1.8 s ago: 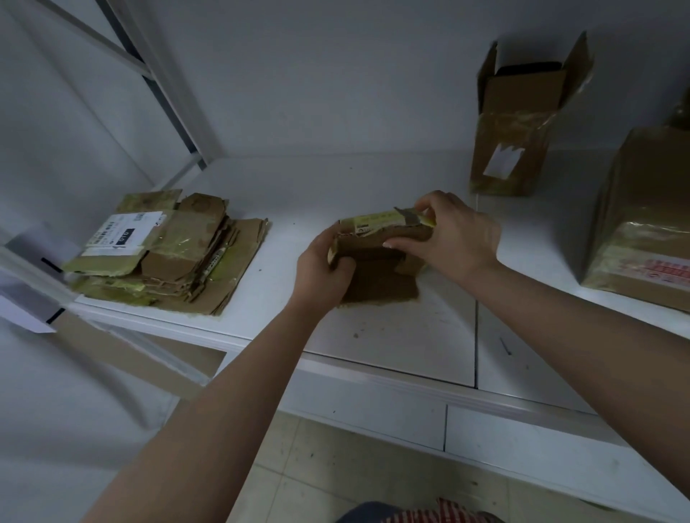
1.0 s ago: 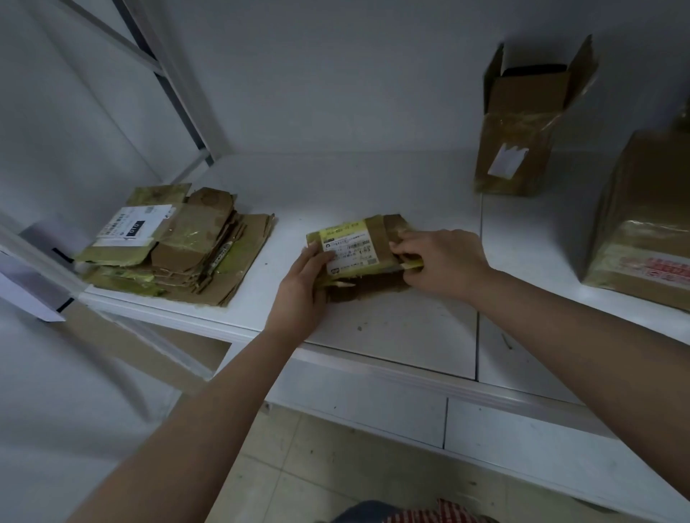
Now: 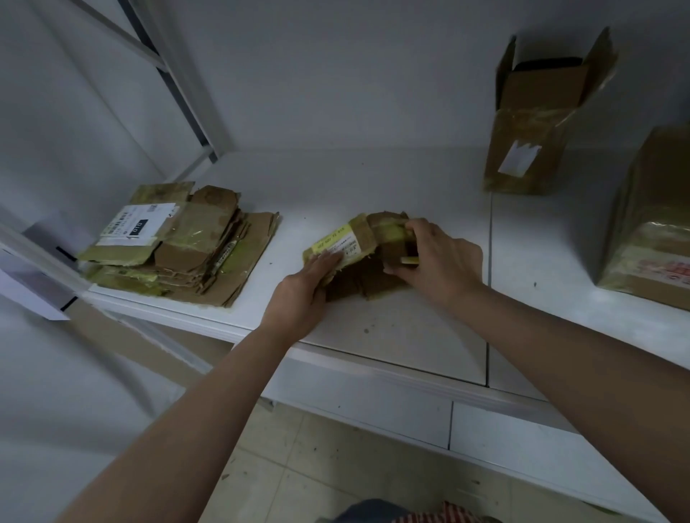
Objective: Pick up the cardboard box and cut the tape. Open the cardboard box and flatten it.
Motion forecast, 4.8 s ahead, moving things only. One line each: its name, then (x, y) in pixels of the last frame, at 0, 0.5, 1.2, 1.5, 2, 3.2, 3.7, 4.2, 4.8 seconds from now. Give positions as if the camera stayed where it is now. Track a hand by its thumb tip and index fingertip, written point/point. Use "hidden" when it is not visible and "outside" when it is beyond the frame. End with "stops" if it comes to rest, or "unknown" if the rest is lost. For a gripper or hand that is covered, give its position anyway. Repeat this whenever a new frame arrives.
small cardboard box with yellow and white label: (364, 250) (358, 261) (357, 266) (356, 265) (351, 270) (327, 253) (154, 186) (129, 222) (152, 233)
yellow utility knife: (410, 260) (420, 269) (378, 259) (377, 267) (377, 271) (386, 223) (234, 173) (193, 209) (192, 248)
left hand: (315, 282)/(336, 245) (311, 294)/(337, 263) (367, 265)/(351, 234) (358, 267)/(349, 234) (357, 272)/(345, 238) (310, 254)/(274, 239) (147, 185)/(127, 154) (121, 224)/(119, 205) (164, 236)/(167, 211)
right hand: (385, 262)/(406, 224) (414, 268)/(400, 251) (374, 255)/(370, 225) (373, 264)/(370, 231) (371, 262)/(368, 231) (387, 233)/(396, 221) (233, 186)/(235, 160) (193, 213)/(194, 195) (188, 246)/(183, 216)

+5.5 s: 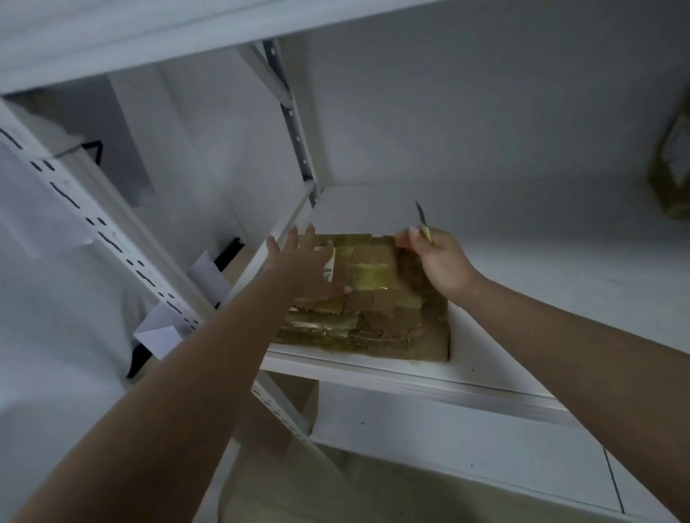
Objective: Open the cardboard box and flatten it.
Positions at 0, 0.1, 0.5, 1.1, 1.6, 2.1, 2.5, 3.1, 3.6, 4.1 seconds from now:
tall cardboard box with torn white label: (674, 162) (674, 162) (674, 162) (674, 162) (685, 151) (633, 221) (566, 274) (549, 273) (547, 278) (541, 277)
yellow utility knife: (425, 230) (453, 231) (575, 264) outside outside outside outside outside outside outside
left hand: (348, 286)/(331, 237) (353, 273)/(347, 227) (484, 259)/(492, 225) outside outside outside/(670, 209) (642, 247)/(604, 201) outside outside outside
right hand: (409, 226)/(392, 240) (439, 228)/(426, 243) (574, 262)/(566, 267) outside outside outside outside outside outside outside

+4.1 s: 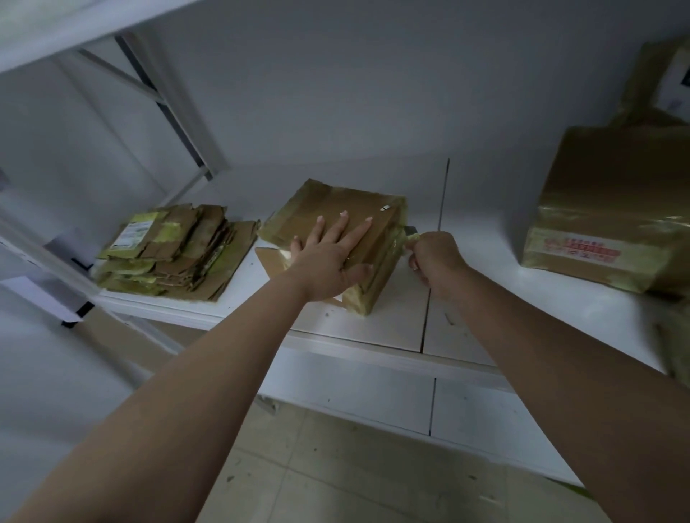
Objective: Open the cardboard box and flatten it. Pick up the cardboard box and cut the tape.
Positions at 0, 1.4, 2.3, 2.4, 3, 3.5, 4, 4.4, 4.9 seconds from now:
yellow utility knife: (410, 239) (388, 266) (377, 296) (382, 290) (387, 301) (385, 307) (388, 322) (437, 288) (422, 274)
left hand: (371, 263)/(369, 216) (365, 244)/(366, 218) (369, 245)/(362, 218) (365, 243)/(358, 219) (361, 261)/(362, 230) (361, 261)/(360, 230) (371, 260)/(361, 229) (340, 283)/(365, 239) (358, 270)/(358, 225)
right hand: (415, 249)/(409, 251) (387, 273)/(385, 280) (381, 304)/(382, 317) (384, 297)/(390, 307) (388, 311)/(393, 300) (391, 337)/(393, 322) (391, 331)/(392, 319) (437, 298)/(437, 299) (428, 277)/(429, 274)

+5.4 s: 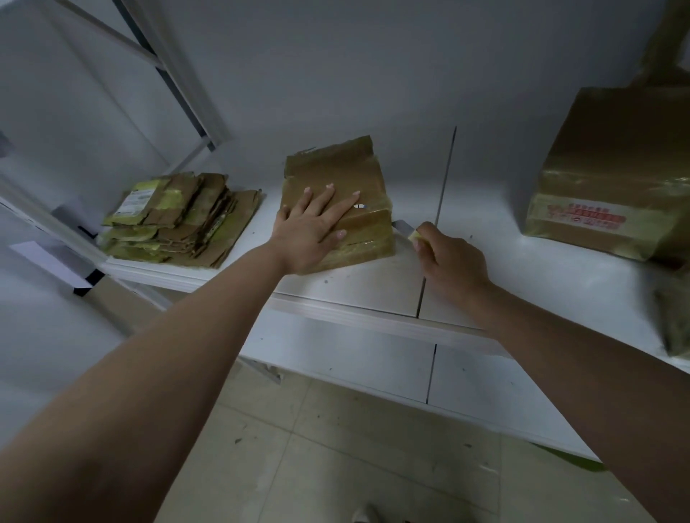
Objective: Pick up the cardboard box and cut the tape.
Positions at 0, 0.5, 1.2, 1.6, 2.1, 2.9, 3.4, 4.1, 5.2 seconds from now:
yellow utility knife: (412, 235) (410, 248) (417, 253) (411, 249) (414, 257) (351, 259) (378, 271) (372, 240) (362, 216)
left hand: (343, 228)/(354, 191) (341, 225)/(354, 189) (325, 234)/(339, 186) (325, 234)/(341, 188) (321, 235)/(326, 184) (321, 231)/(325, 191) (324, 257)/(324, 193) (316, 264)/(330, 193) (314, 226)/(299, 206)
right hand: (418, 239)/(420, 239) (417, 251)/(420, 247) (423, 253)/(428, 251) (418, 250)/(419, 247) (417, 259)/(420, 254) (357, 255)/(348, 243) (377, 273)/(372, 247) (357, 250)/(364, 200) (342, 224)/(372, 197)

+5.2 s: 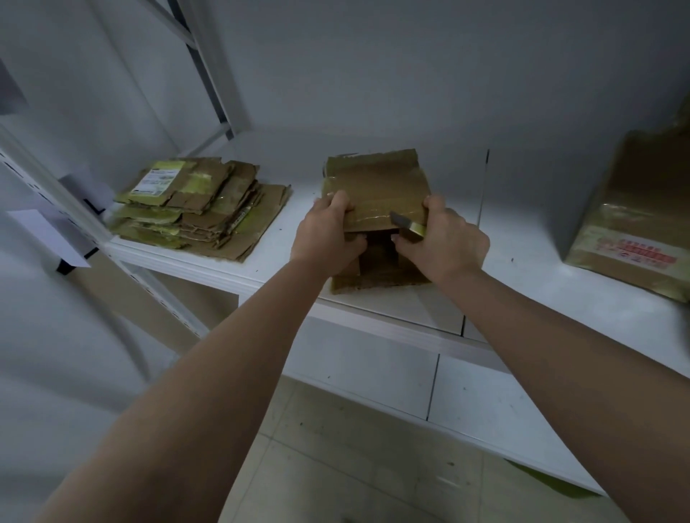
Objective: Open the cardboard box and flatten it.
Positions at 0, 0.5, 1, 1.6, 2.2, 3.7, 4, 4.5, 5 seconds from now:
tall cardboard box with torn white label: (377, 216) (388, 218) (372, 222) (393, 224) (409, 270) (421, 287) (420, 291) (420, 284) (425, 283)
yellow utility knife: (414, 226) (464, 237) (465, 247) (508, 216) (517, 198) (441, 264) (439, 259) (446, 283) (449, 279)
left hand: (361, 231)/(348, 208) (346, 268)/(361, 195) (300, 220)/(320, 193) (393, 241)/(427, 239) (388, 216)/(369, 199) (435, 285)/(401, 245) (433, 284)/(403, 236) (428, 279)/(402, 240) (436, 298)/(407, 257)
right hand: (393, 232)/(426, 209) (456, 244)/(463, 191) (420, 261)/(428, 235) (485, 207)/(480, 231) (506, 194)/(493, 202) (440, 260)/(441, 226) (430, 256)/(430, 224) (440, 279)/(442, 244) (445, 277)/(446, 247)

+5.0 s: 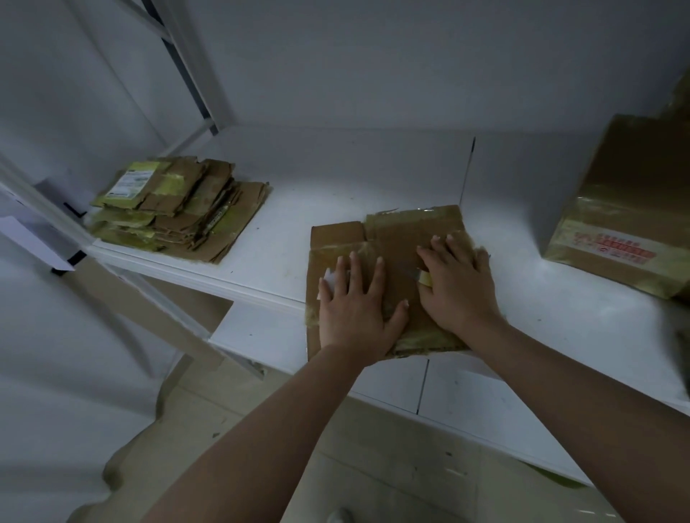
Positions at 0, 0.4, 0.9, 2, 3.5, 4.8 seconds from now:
tall cardboard box with torn white label: (397, 283) (396, 284) (399, 272) (138, 142) (184, 204) (171, 180)
yellow utility knife: (423, 277) (429, 272) (461, 251) (201, 155) (198, 195) (216, 152)
left hand: (405, 298)/(379, 255) (394, 296)/(372, 259) (362, 287)/(306, 270) (102, 164)/(63, 116) (169, 191)/(174, 173) (168, 180)/(166, 152)
right hand: (418, 275)/(420, 244) (424, 268)/(423, 249) (459, 259)/(459, 241) (195, 165)/(208, 120) (186, 195)/(193, 179) (200, 139)/(205, 160)

